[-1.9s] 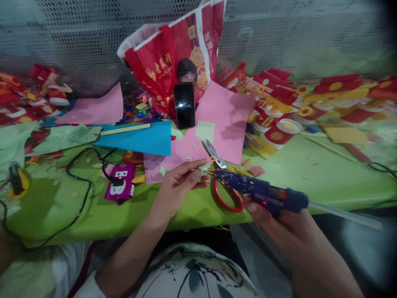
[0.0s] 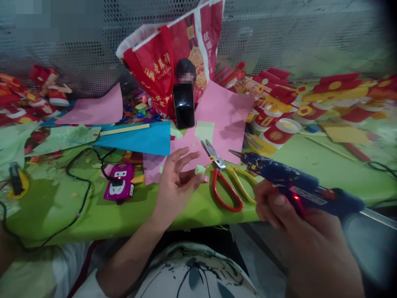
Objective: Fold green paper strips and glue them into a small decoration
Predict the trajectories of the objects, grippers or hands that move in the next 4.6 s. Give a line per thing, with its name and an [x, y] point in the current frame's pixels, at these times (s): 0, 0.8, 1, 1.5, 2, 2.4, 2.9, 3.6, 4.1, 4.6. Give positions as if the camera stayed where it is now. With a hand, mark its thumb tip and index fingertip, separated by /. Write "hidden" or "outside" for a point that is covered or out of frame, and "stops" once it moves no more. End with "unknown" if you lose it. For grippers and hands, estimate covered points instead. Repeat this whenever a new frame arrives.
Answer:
blue hot glue gun: [297, 184] [262, 177] [260, 175] [264, 177] [262, 179] [262, 178] [264, 180] [283, 193] [281, 207] [276, 208]
small folded green paper piece: [200, 170] [207, 180] [210, 178] [213, 179] [212, 182] [212, 180] [211, 181] [207, 177] [208, 179] [208, 181]
left hand: [207, 174]/[190, 154] [214, 190]/[207, 180] [215, 187]/[204, 170] [215, 185]/[211, 175] [214, 183]/[214, 174] [213, 181]/[210, 172] [211, 180]/[207, 175] [207, 174]/[205, 170] [209, 176]/[208, 172] [210, 178]/[211, 173]
right hand: [264, 189]/[263, 204] [228, 187]/[229, 184] [223, 188]/[226, 184] [225, 184]/[230, 187] [224, 187]/[224, 187] [225, 187]/[225, 186] [225, 188]/[225, 188] [245, 198]/[241, 199] [257, 215]/[251, 216] [253, 215]/[250, 218]

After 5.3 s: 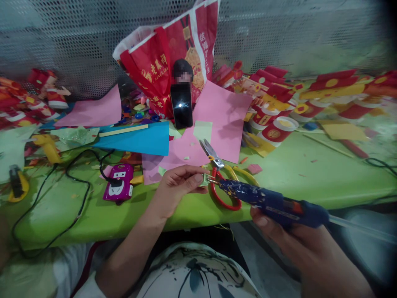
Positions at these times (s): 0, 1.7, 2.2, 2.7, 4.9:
blue hot glue gun: [272, 204] hidden [270, 181] [255, 182] hidden
left hand: [206, 175]/[207, 172] [205, 176]/[207, 172] [208, 178]/[209, 175] [208, 180]/[209, 176] [209, 187]/[196, 168]

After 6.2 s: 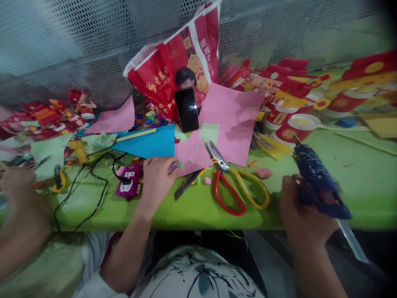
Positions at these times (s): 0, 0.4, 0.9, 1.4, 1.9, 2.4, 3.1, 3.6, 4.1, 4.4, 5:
blue hot glue gun: [318, 180] [318, 180] [312, 178] [311, 186] [254, 174] [251, 172] [267, 198] [249, 198] [251, 198] stops
pleated green paper strip: hidden [167, 173] [166, 174] [183, 171] [204, 179] [203, 177] [192, 168] stops
left hand: [176, 166]/[179, 162] [169, 174]/[174, 163] [166, 178]/[169, 165] [190, 173]/[185, 160] [210, 180]/[207, 176] [210, 184]/[204, 177] [197, 169]/[195, 166] stops
right hand: [283, 178]/[291, 178] [281, 177]/[293, 180] [279, 179]/[288, 179] [254, 185]/[263, 175] [214, 182]/[220, 177] [214, 181]/[219, 178] [238, 203]/[232, 198] [229, 203]/[225, 201] [231, 203]/[227, 203] [231, 204]/[230, 208] [232, 203]/[234, 214]

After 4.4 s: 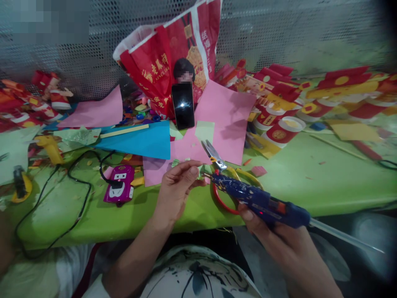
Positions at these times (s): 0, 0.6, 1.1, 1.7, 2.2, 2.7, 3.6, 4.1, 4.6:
blue hot glue gun: [259, 201] [262, 199] [263, 202] [262, 203] [264, 202] [263, 194] [262, 178] [257, 186] [265, 183]
pleated green paper strip: [202, 171] [204, 172] [204, 171] [204, 172] [204, 172] [206, 173] [212, 178] [208, 178] [210, 182]
left hand: [200, 166]/[200, 163] [202, 168]/[202, 165] [201, 168]/[201, 164] [201, 167]/[203, 164] [201, 168]/[203, 164] [203, 169]/[201, 166] [219, 186]/[215, 174] [216, 185]/[209, 166] [223, 190]/[201, 177]
right hand: [239, 206]/[236, 209] [241, 206]/[240, 216] [242, 208]/[239, 211] [241, 209]/[234, 207] [241, 211]/[238, 211] unknown

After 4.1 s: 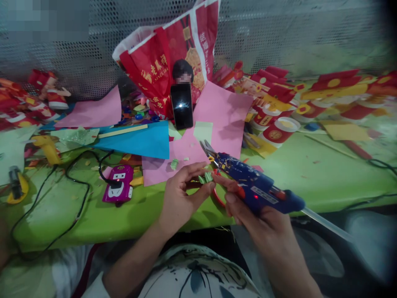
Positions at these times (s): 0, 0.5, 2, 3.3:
blue hot glue gun: [254, 184] [262, 181] [256, 173] [278, 199]
pleated green paper strip: [207, 177] [209, 181] [215, 181] [197, 172]
left hand: [215, 183]/[208, 165] [222, 189]/[200, 176] [218, 191]/[210, 182] [204, 178]/[195, 165]
right hand: [225, 191]/[218, 186] [219, 194]/[218, 177] [220, 182]/[224, 179] [250, 207]/[243, 214]

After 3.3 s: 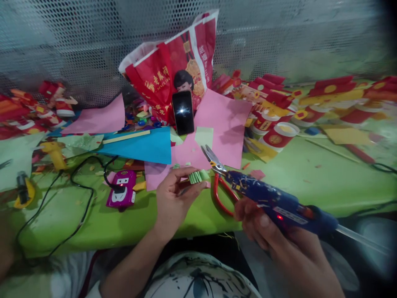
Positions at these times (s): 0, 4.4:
left hand: [206, 183]/[196, 170] [210, 192]/[202, 176]

